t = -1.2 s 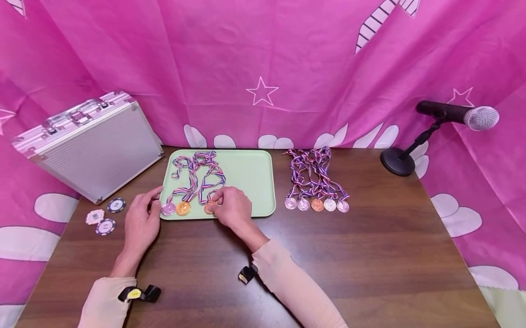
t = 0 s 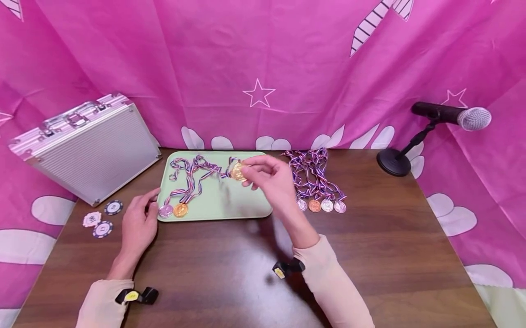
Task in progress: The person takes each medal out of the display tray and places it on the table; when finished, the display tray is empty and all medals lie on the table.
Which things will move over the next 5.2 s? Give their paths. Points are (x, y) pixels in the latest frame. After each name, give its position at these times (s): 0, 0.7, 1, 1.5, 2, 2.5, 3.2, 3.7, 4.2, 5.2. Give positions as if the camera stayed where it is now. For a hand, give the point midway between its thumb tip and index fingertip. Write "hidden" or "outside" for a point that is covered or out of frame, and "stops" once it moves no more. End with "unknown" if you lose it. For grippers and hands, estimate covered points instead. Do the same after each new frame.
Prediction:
bronze medal with striped ribbon: (239, 171) (349, 109) (361, 133) (358, 195) (353, 206) stops
gold medal with striped ribbon: (181, 210) (181, 210) (181, 210) (181, 210) (181, 210) (181, 210) (181, 210) (181, 210) (181, 210) (198, 208)
right hand: (236, 166) (344, 106) (354, 131) (349, 190) (345, 203) (349, 201) (289, 208) (238, 211) (200, 208) (195, 205)

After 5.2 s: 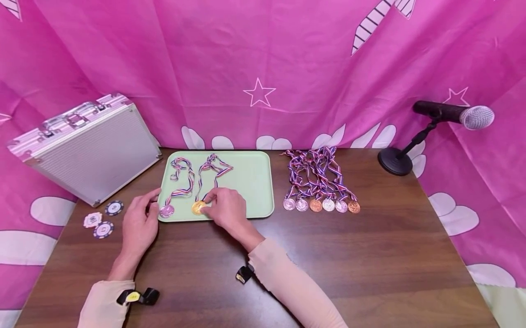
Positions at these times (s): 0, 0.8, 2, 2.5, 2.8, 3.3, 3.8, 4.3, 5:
gold medal with striped ribbon: (199, 208) (218, 204) (333, 111) (372, 158) (371, 189) (364, 205) stops
right hand: (196, 205) (210, 201) (329, 106) (366, 155) (363, 184) (357, 199) (359, 197) (340, 189) (264, 204)

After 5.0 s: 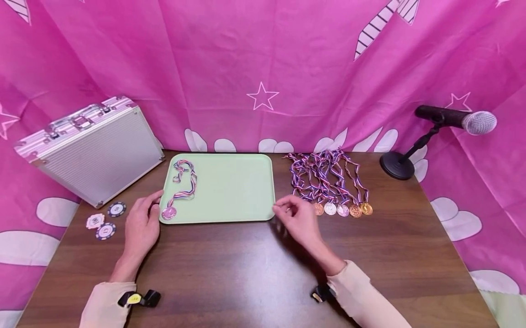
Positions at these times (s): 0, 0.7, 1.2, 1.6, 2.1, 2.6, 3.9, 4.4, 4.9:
silver medal with striped ribbon: (169, 213) (169, 213) (169, 213) (169, 213) (172, 213) (187, 212) (233, 197) (258, 172) (329, 130)
right hand: (266, 207) (198, 214) (176, 209) (179, 209) (181, 208) (188, 207) (224, 192) (251, 166) (324, 123)

